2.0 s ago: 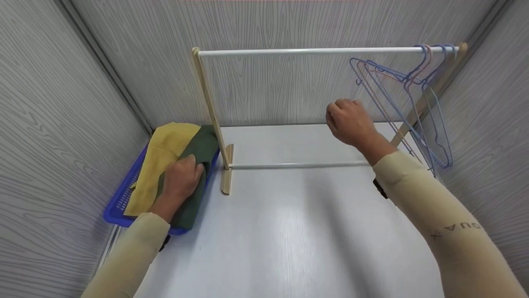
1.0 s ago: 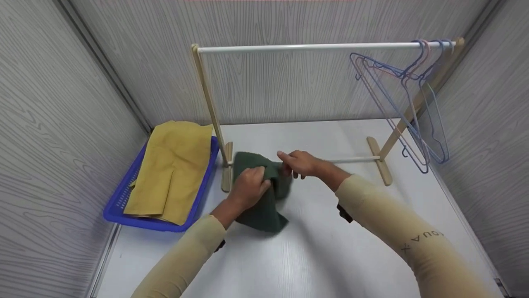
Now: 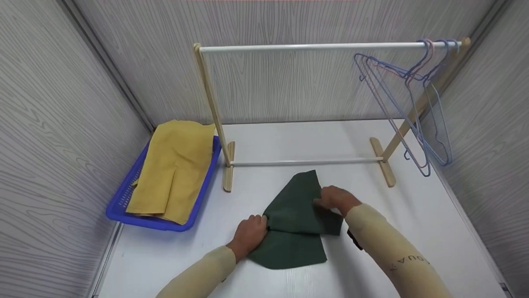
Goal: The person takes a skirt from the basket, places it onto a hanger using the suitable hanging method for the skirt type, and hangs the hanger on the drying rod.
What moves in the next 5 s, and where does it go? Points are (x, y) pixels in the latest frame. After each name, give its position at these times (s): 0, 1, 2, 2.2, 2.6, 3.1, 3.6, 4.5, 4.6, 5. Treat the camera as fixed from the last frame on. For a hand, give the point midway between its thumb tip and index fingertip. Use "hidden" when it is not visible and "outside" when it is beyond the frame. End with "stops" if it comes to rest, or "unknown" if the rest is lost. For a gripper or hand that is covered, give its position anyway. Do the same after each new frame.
dark green skirt: (295, 222) (293, 221) (290, 233) (290, 235) (291, 241) (290, 240) (302, 239) (307, 241) stops
left hand: (262, 218) (257, 220) (292, 182) (288, 186) (281, 184) (272, 182) (260, 180) (282, 167) stops
right hand: (316, 196) (309, 197) (299, 190) (299, 191) (302, 187) (305, 188) (315, 180) (283, 173) (285, 171) (283, 166)

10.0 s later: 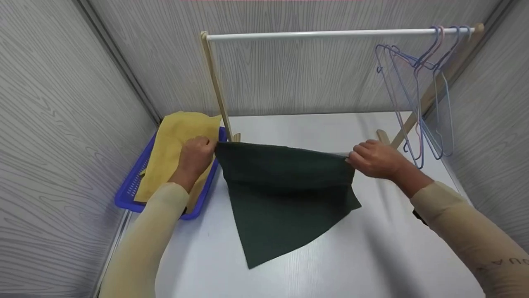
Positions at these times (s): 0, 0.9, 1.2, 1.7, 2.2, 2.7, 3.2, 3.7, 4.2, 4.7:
dark green skirt: (285, 195) (302, 200) (303, 197) (302, 194) (302, 195) (302, 195) (299, 195) (292, 195) stops
left hand: (208, 139) (236, 151) (239, 142) (247, 153) (252, 175) (262, 189) (261, 193) (252, 189) (219, 164) (206, 177)
right hand: (346, 157) (365, 154) (364, 148) (360, 152) (354, 172) (342, 190) (331, 194) (324, 194) (333, 177) (357, 139)

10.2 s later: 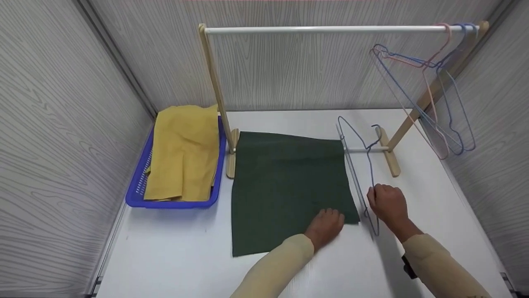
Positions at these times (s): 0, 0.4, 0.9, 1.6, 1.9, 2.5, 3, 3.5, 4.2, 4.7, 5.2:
dark green skirt: (288, 190) (288, 190) (286, 189) (283, 187) (281, 184) (277, 180) (273, 175) (271, 174) (273, 176) (275, 178) (277, 180)
blue wire hanger: (362, 169) (361, 169) (360, 168) (358, 168) (357, 168) (356, 168) (353, 167) (351, 167) (346, 167) stops
left hand: (330, 216) (331, 215) (330, 213) (326, 202) (321, 195) (315, 182) (310, 170) (310, 165) (312, 171) (314, 177) (317, 183)
right hand: (370, 189) (371, 189) (368, 188) (365, 188) (364, 187) (361, 186) (358, 184) (356, 183) (348, 181) stops

